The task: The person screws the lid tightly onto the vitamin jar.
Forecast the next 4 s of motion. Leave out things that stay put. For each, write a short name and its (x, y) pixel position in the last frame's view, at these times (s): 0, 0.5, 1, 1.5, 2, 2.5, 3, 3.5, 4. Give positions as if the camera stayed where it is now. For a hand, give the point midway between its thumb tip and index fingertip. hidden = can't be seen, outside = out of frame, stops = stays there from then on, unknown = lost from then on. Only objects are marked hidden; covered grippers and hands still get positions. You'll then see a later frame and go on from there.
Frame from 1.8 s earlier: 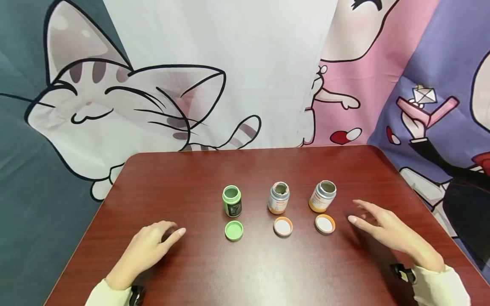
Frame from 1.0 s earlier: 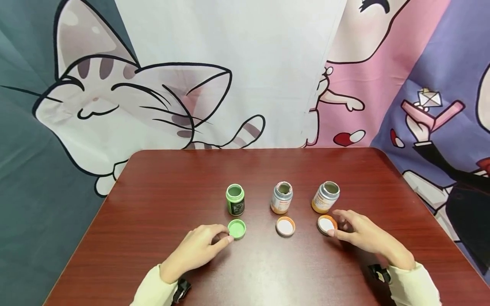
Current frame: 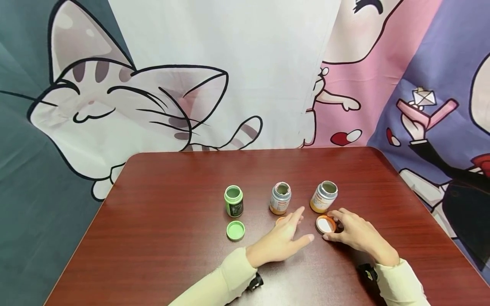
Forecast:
gray jar lid with orange and white inside: (325, 224) (325, 224) (328, 224) (330, 230) (342, 214) (340, 202) (332, 187) (328, 185) (327, 185)
left hand: (309, 222) (316, 203) (321, 194) (329, 191) (330, 196) (330, 198) (331, 197) stops
right hand: (325, 228) (326, 229) (325, 228) (328, 234) (342, 222) (339, 208) (329, 189) (324, 186) (324, 186)

